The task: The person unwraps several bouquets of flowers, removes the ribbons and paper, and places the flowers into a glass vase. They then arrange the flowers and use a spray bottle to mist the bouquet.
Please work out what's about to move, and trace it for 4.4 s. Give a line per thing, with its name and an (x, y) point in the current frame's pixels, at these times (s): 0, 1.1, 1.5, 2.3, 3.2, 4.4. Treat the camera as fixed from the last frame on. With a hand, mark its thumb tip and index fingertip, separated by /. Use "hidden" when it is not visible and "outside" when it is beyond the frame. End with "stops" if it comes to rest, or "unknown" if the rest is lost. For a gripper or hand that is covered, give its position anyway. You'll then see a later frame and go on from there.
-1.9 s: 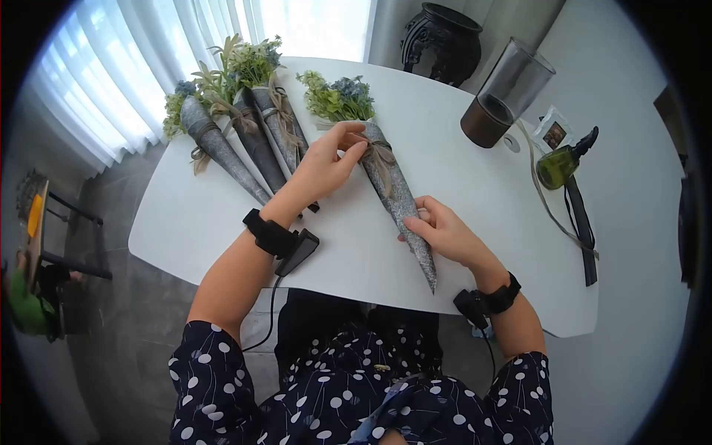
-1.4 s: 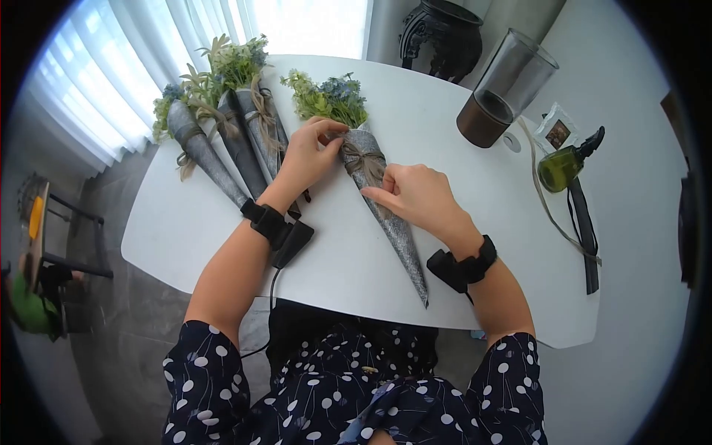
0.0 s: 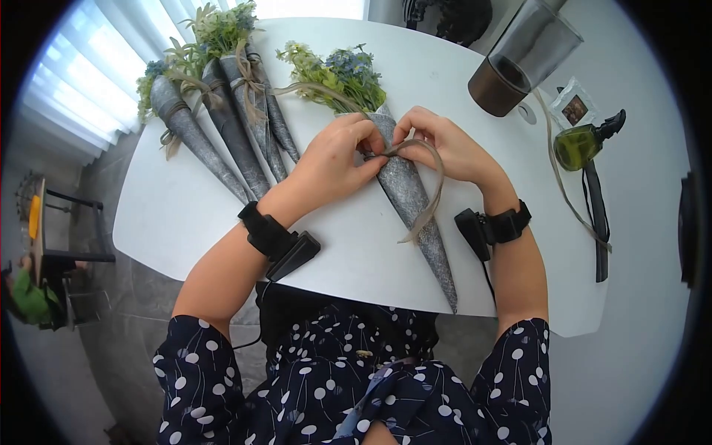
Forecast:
silver wrapping paper sheet: (409, 200) (419, 202) (412, 199) (445, 222) (445, 222) (362, 261)
bunch of green, white and blue flowers: (339, 81) (341, 77) (339, 78) (358, 88) (358, 88) (324, 96)
tan ribbon: (392, 151) (390, 147) (382, 135) (605, 129) (562, 210) (578, 240)
left hand: (381, 160)/(374, 150) (378, 155)/(384, 137) (383, 152)/(374, 141) outside (546, 133)/(551, 122) (326, 153)/(319, 166)
right hand: (402, 154)/(402, 145) (401, 152)/(400, 137) (392, 133)/(399, 124) (654, 221)/(645, 239) (602, 258)/(599, 275) (341, 226)/(386, 153)

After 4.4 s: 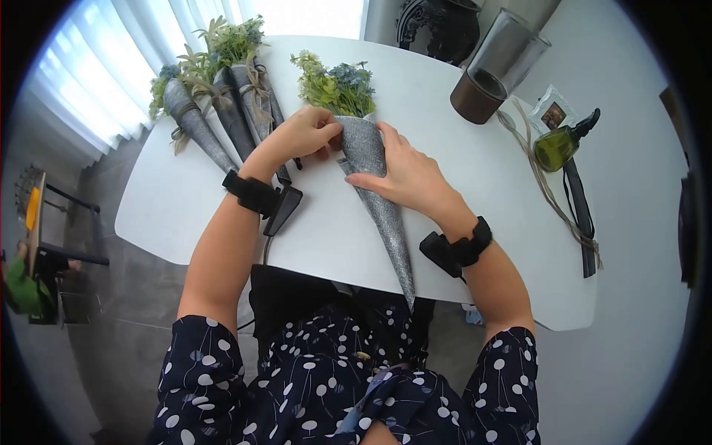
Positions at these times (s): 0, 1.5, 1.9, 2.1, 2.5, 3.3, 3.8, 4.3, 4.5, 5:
silver wrapping paper sheet: (376, 195) (342, 156) (345, 158) (335, 153) (329, 152) (294, 136) (207, 181) (172, 204) (169, 200) (193, 171)
bunch of green, white and blue flowers: (336, 89) (381, 61) (389, 82) (389, 88) (390, 101) (395, 90) (396, 87) (402, 94) stops
silver and black wrapping paper sheet: (198, 128) (198, 128) (198, 128) (198, 128) (198, 128) (198, 128) (198, 128) (198, 128) (180, 108) (218, 87)
bunch of green, blue and white flowers: (162, 89) (162, 89) (162, 89) (162, 89) (162, 89) (162, 89) (162, 89) (162, 89) (162, 88) (177, 73)
tan ribbon: (181, 120) (181, 120) (181, 120) (181, 120) (181, 120) (181, 120) (181, 120) (181, 120) (189, 107) (204, 99)
black-wrapped bouquet with pale spiky leaves: (231, 115) (231, 115) (231, 115) (231, 115) (231, 115) (231, 115) (231, 115) (231, 115) (220, 91) (243, 75)
left hand: (340, 128)/(333, 140) (326, 96)/(332, 100) (306, 87)/(314, 83) (293, 81)/(302, 76) (262, 75)/(274, 68) (237, 58)/(244, 56) (120, 168)/(124, 165) (108, 187)/(105, 183) (109, 179)/(107, 173) (131, 146)/(141, 136)
right hand: (356, 179)/(385, 127) (386, 130)/(411, 102) (390, 118)/(413, 104) (386, 124)/(399, 115) (413, 138)/(421, 121) (400, 144)/(415, 151) (407, 132)/(427, 127) (205, 139)/(204, 127) (206, 145)/(190, 129) (247, 108)/(233, 89)

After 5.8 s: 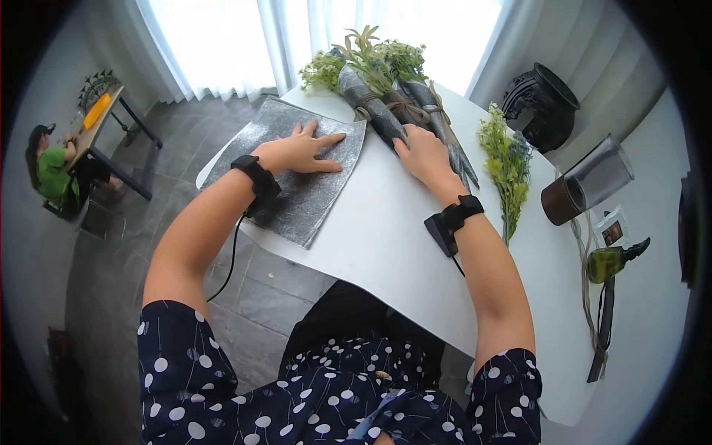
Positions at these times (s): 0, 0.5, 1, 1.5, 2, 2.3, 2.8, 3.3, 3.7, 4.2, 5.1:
silver and black wrapping paper sheet: (384, 120) (464, 138) (460, 224) (456, 244) (454, 245) (467, 251) (477, 254) (475, 257) (478, 256) (474, 250) (475, 263)
bunch of green, blue and white flowers: (325, 70) (406, 21) (489, 117) (498, 154) (496, 154) (500, 157) (503, 159) (498, 158) (493, 154) (488, 142) (502, 160)
tan ribbon: (365, 103) (448, 85) (479, 168) (475, 200) (473, 202) (481, 206) (487, 212) (490, 213) (493, 210) (486, 204) (485, 222)
left hand: (341, 171)/(341, 137) (382, 141)/(376, 115) (483, 173)/(466, 165) (471, 183)/(460, 179) (475, 174)/(468, 182) (453, 147)/(449, 151) (473, 166)/(465, 170) (481, 216)/(475, 208) (485, 209)/(481, 198) (467, 189)/(470, 171) (473, 227)/(473, 216)
right hand: (394, 144)/(409, 134) (466, 147)/(453, 154) (491, 219)/(482, 214) (485, 216)/(484, 206) (484, 217)/(482, 206) (507, 209)/(501, 204) (543, 207)/(527, 197) (491, 220)/(493, 209) (495, 216)/(494, 208) (501, 217)/(504, 207) (487, 230)/(494, 223)

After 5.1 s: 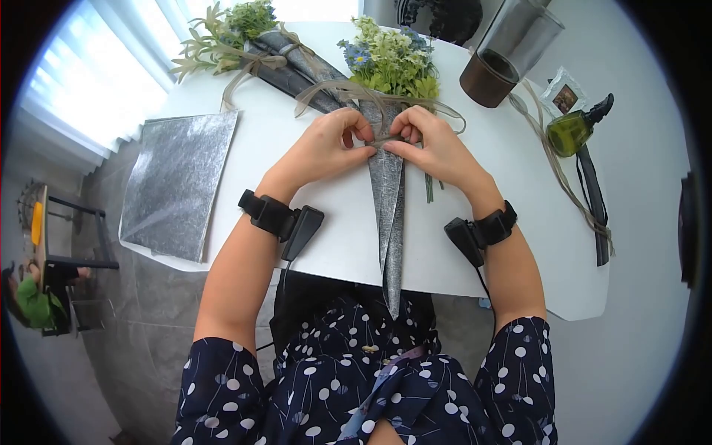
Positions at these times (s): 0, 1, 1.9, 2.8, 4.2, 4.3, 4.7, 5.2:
silver and black wrapping paper sheet: (387, 191) (388, 200) (388, 200) (388, 200) (360, 168) (351, 172) (377, 155) (372, 200)
bunch of green, blue and white flowers: (384, 65) (389, 62) (389, 62) (389, 62) (368, 40) (369, 37) (356, 31) (385, 53)
tan ribbon: (379, 140) (431, 57) (592, 187) (570, 155) (587, 177) stops
left hand: (371, 151)/(365, 140) (312, 85)/(325, 100) (560, 63)/(594, 69) (548, 108)/(551, 102) (346, 88)/(375, 109) (347, 88)/(373, 110) (313, 67)/(372, 83) (342, 97)/(353, 103)
right hand: (390, 147)/(396, 136) (558, 66)/(544, 69) (666, 234)/(666, 256) (596, 157)/(597, 162) (385, 109)/(394, 98) (378, 120)/(387, 102) (417, 73)/(388, 60) (353, 166)/(355, 137)

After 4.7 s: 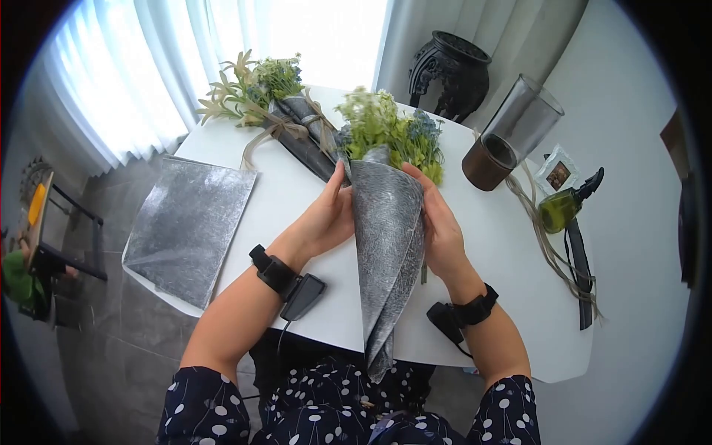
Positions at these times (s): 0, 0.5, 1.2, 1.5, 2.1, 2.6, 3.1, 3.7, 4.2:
silver and black wrapping paper sheet: (387, 245) (378, 279) (358, 252) (358, 262) (214, 207) (116, 238) (180, 241) (172, 246) (172, 246)
bunch of green, blue and white flowers: (373, 122) (395, 148) (397, 171) (397, 169) (468, 121) (450, 125) (442, 130) (438, 154) (441, 150)
left hand: (343, 161)/(386, 180) (360, 189)/(367, 194) (347, 180)/(358, 177) (349, 177)/(358, 173) (103, 133)/(125, 125) (66, 187)/(79, 180) (133, 199)/(137, 195) (109, 174)/(110, 158) (356, 170)/(350, 163)
right hand: (429, 186)/(404, 166) (371, 254)/(373, 230) (381, 250)/(426, 239) (397, 257)/(427, 259) (461, 204)/(473, 213) (450, 204)/(467, 214) (446, 208)/(462, 216) (427, 218)/(458, 218) (440, 208)/(460, 202)

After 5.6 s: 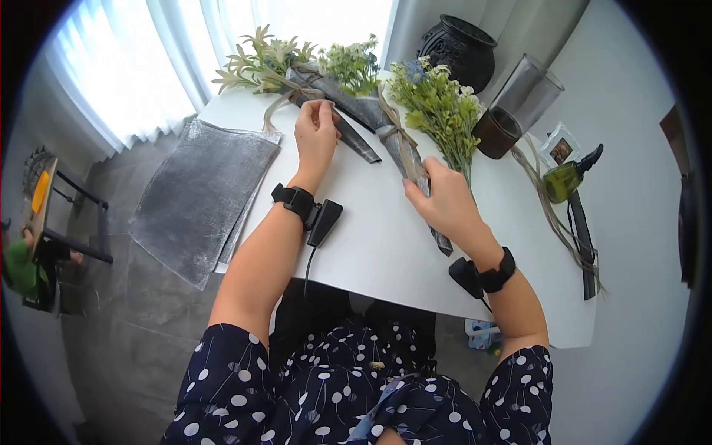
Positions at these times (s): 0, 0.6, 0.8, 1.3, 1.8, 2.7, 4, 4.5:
silver-wrapped bouquet of small white flowers: (398, 147) (399, 206) (396, 200) (379, 192) (379, 197) (411, 190) (386, 192) (404, 171)
tan ribbon: (398, 136) (399, 180) (396, 180) (380, 181) (381, 187) (406, 171) (379, 177) (422, 135)
left hand: (327, 105)/(332, 108) (387, 165)/(408, 157) (388, 165)/(396, 157) (348, 128)/(342, 117) (340, 136)/(336, 100) (378, 167)/(383, 156) (376, 183)/(374, 175) (349, 131)/(350, 147)
right hand: (405, 182)/(426, 183) (408, 213)/(424, 215) (413, 210)/(420, 215) (426, 263)/(439, 264) (404, 195)/(401, 188) (433, 164)/(426, 163) (393, 176)/(396, 172) (475, 144)/(476, 141)

